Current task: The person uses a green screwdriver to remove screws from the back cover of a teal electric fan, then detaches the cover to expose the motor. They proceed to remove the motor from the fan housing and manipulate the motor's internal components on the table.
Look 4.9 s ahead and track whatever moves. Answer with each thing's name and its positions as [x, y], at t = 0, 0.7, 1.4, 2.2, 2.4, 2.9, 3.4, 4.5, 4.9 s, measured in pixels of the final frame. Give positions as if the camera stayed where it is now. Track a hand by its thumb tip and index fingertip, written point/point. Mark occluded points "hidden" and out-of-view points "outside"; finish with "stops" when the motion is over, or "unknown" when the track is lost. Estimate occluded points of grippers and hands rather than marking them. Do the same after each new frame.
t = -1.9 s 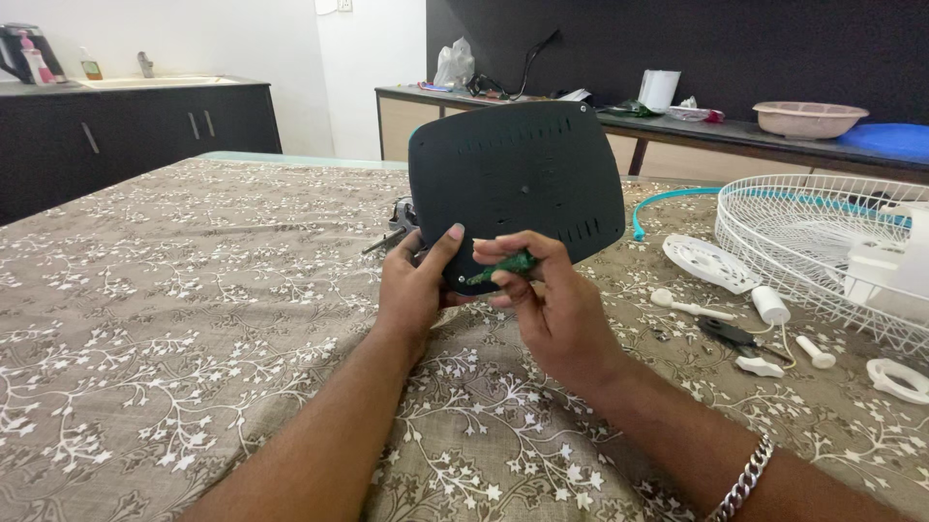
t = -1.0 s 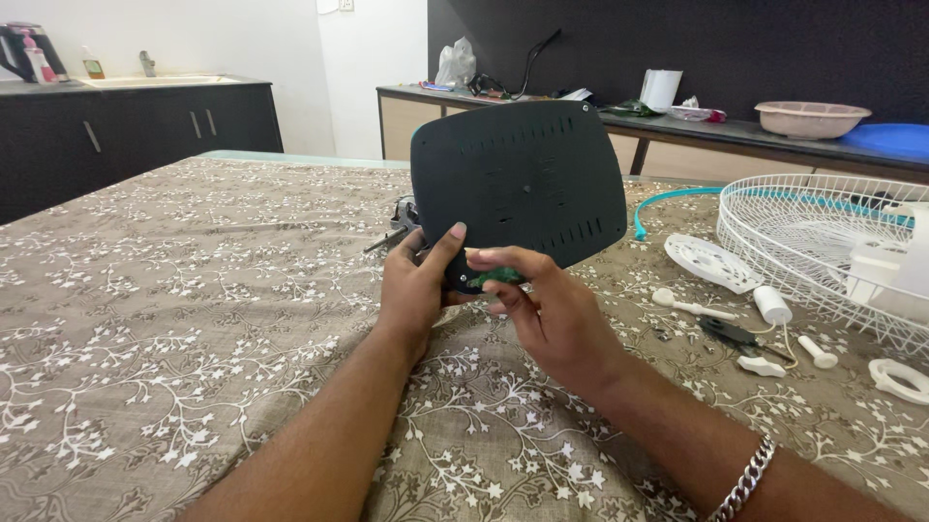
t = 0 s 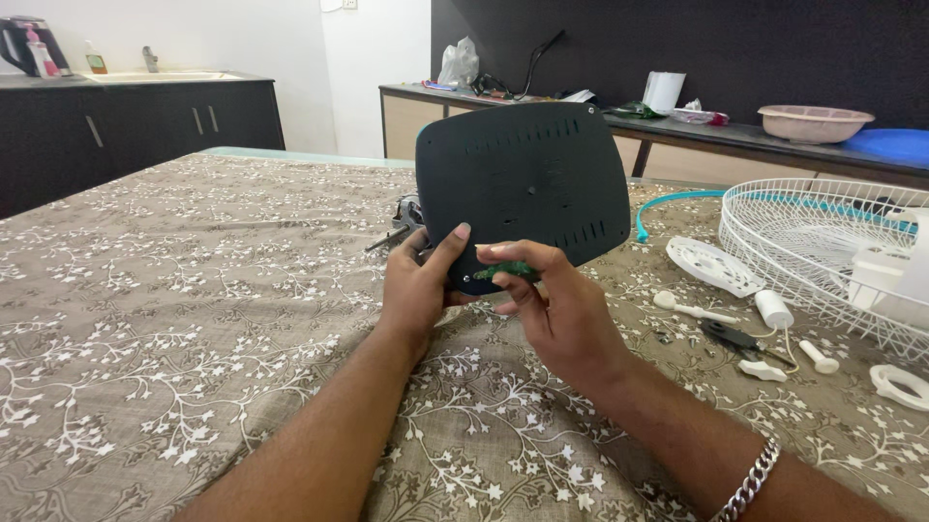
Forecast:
teal fan base with black cover: [524, 191] [528, 196] [532, 201] [527, 196] [531, 204] [521, 228] [518, 231] [477, 177] [472, 180]
green screwdriver: [504, 271] [486, 281] [494, 280] [498, 282] [520, 249] [673, 295] [655, 329] [603, 295] [595, 291]
left hand: [461, 226]/[463, 235] [464, 230]/[463, 240] [468, 234]/[467, 240] [465, 231]/[465, 240] [464, 234]/[461, 235] [460, 241]/[453, 231] [480, 258]/[454, 240] [437, 220]/[431, 219] [514, 223]/[482, 216]
right hand: [506, 279]/[503, 246] [484, 293]/[487, 259] [491, 294]/[483, 243] [469, 293]/[487, 264] [503, 253]/[514, 236] [632, 308]/[634, 308] [626, 352]/[618, 340] [565, 257]/[571, 278] [554, 269]/[557, 292]

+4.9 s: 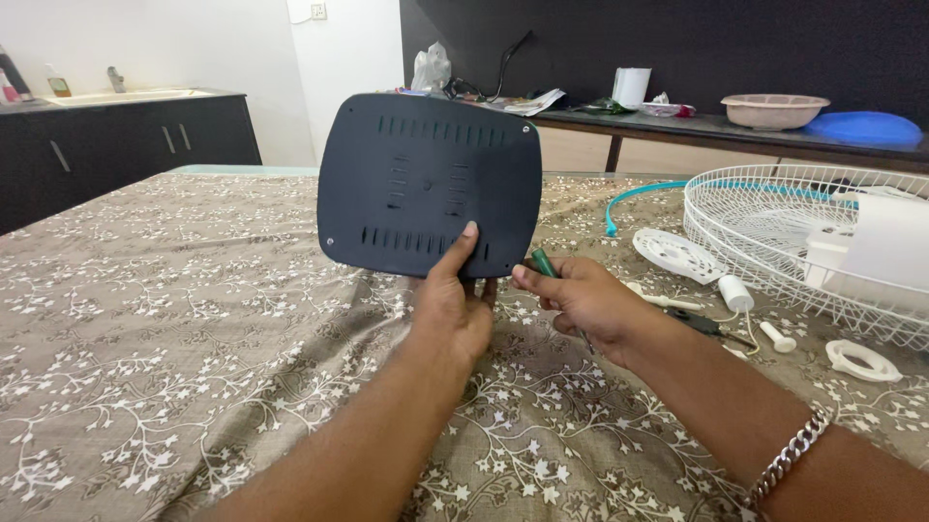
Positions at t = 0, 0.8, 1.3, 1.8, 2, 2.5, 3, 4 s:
green screwdriver: [559, 287] [585, 262] [582, 265] [574, 269] [570, 269] [586, 265] [581, 282] [570, 272]
left hand: [473, 226]/[444, 221] [504, 243]/[458, 233] [501, 244]/[452, 238] [507, 248]/[459, 236] [507, 246]/[460, 232] [505, 246]/[455, 237] stops
right hand: [517, 269]/[522, 291] [539, 263]/[541, 256] [549, 261]/[532, 253] [536, 274]/[532, 275] [534, 264]/[529, 270] [546, 262]/[548, 268] [552, 258]/[540, 257] [536, 275]/[536, 256]

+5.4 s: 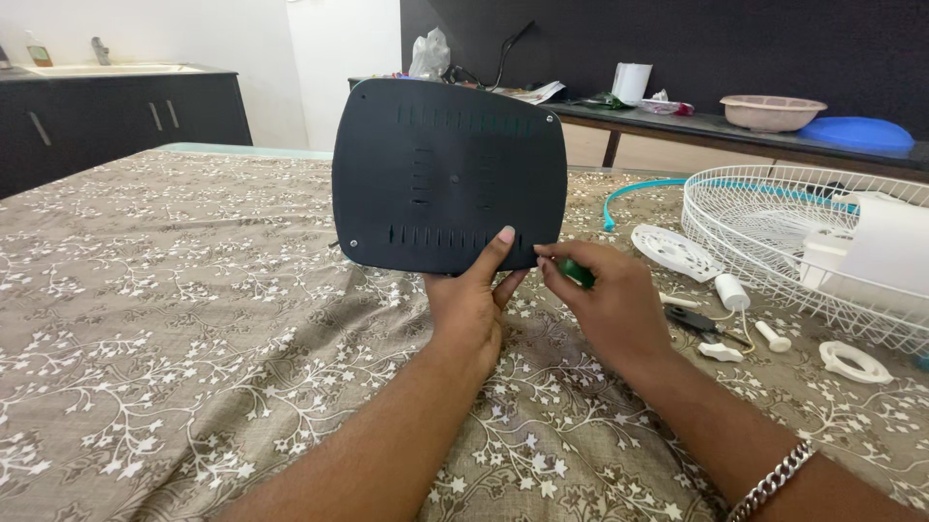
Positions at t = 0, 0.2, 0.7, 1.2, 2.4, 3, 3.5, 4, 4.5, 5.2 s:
green screwdriver: [575, 273] [581, 269] [577, 277] [600, 270] [607, 227] [574, 230] [581, 236] stops
right hand: [538, 265]/[541, 246] [543, 271]/[560, 264] [540, 269]/[550, 248] [609, 221]/[592, 243] [588, 233]/[597, 220] [569, 255]/[583, 192] [566, 248]/[592, 205] [558, 251]/[567, 219] [568, 246]/[584, 221] [574, 253]/[579, 208]

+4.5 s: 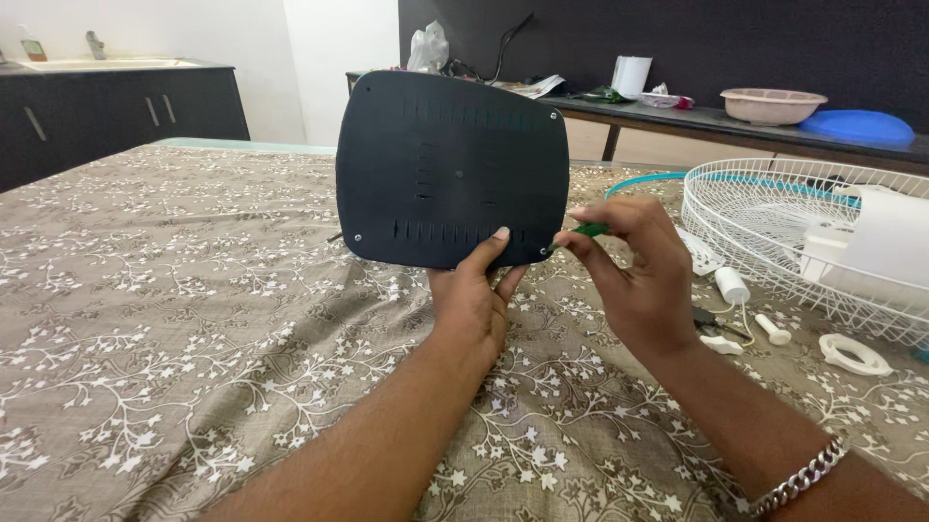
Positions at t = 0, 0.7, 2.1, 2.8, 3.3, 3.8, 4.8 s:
teal fan base with black cover: [451, 171] [457, 171] [451, 168] [452, 171] [454, 171] [450, 173] [482, 206]
green screwdriver: [584, 232] [576, 232] [574, 246] [575, 239] [572, 234] [603, 237] [606, 319]
small silver screw: [544, 251] [547, 254] [540, 254] [539, 252] [539, 255] [537, 257] [542, 297]
left hand: [506, 237]/[453, 227] [507, 238]/[456, 225] [502, 235]/[454, 224] [502, 237]/[457, 224] [502, 239]/[456, 231] [501, 241]/[459, 231] [393, 174]/[376, 177]
right hand: [566, 238]/[581, 213] [572, 245]/[576, 200] [547, 257]/[549, 211] [574, 250]/[572, 200] [559, 247]/[564, 212] [598, 217]/[600, 220] [585, 341]/[566, 330]

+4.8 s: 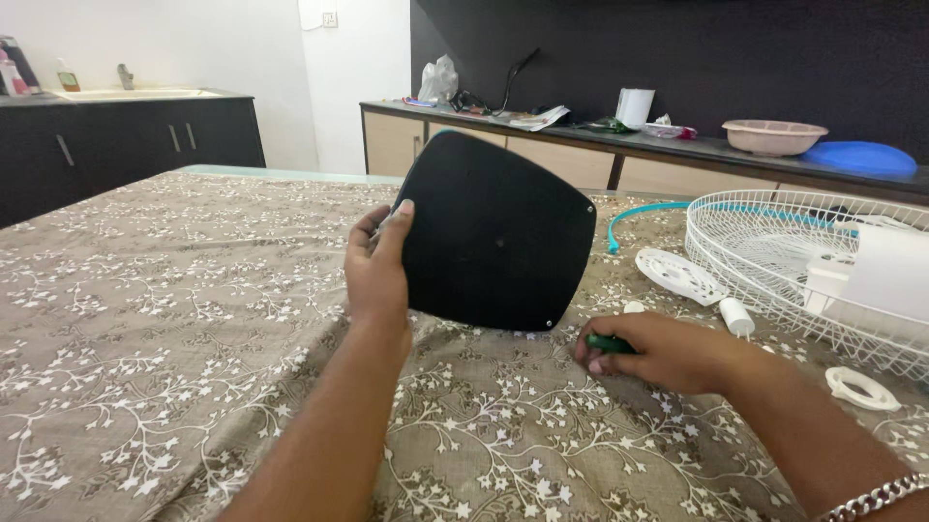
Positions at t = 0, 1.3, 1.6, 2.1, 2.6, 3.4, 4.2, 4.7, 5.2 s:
teal fan base with black cover: [491, 235] [490, 264] stops
green screwdriver: [613, 345] [451, 195] [444, 197] [470, 212] [478, 310] [474, 286] [475, 277] [461, 205] [450, 211]
small silver screw: [549, 323] hidden hidden hidden [570, 312] [572, 312] [571, 315] hidden hidden
left hand: [406, 205]/[389, 207] [389, 212]/[399, 189] [394, 213]/[401, 188] [417, 214]/[390, 179] [419, 203]/[414, 193] [420, 212]/[404, 182] [416, 207]/[411, 194] [427, 218]/[398, 191] [421, 216]/[403, 196]
right hand: [592, 367]/[573, 356] [416, 204]/[412, 202] [409, 201]/[408, 201] [425, 206]/[444, 224] [501, 257]/[478, 295] [466, 280]/[458, 274] [475, 280]/[472, 249] [451, 217]/[457, 188] [437, 223]/[445, 196]

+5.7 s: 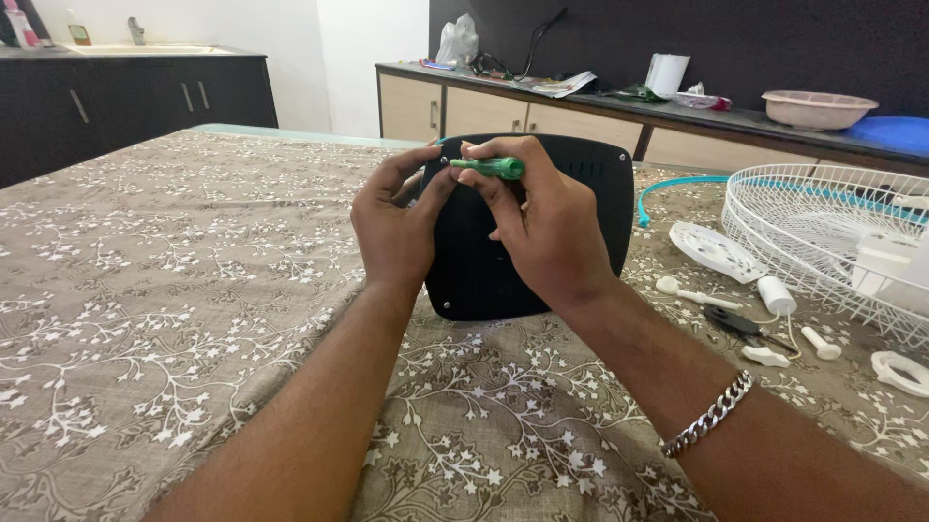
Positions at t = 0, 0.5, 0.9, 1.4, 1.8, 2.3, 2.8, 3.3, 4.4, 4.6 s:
green screwdriver: [488, 167] [486, 163] [468, 144] [453, 163] [452, 164] [450, 165] [460, 157] hidden [526, 127] [614, 154]
left hand: [453, 173]/[438, 153] [453, 171]/[439, 155] [452, 169]/[443, 162] [444, 170]/[433, 151] [445, 171]/[438, 157] [442, 171]/[435, 156] [444, 173]/[437, 157] [446, 171]/[439, 152] [456, 171]/[421, 143] [463, 180]/[425, 159]
right hand: [473, 180]/[480, 152] [468, 174]/[478, 144] [460, 157]/[452, 97] [445, 182]/[429, 130] [442, 174]/[422, 124] [457, 178]/[434, 127] [458, 173]/[438, 104] [458, 169]/[428, 113] [519, 120]/[550, 73] [605, 111]/[608, 103]

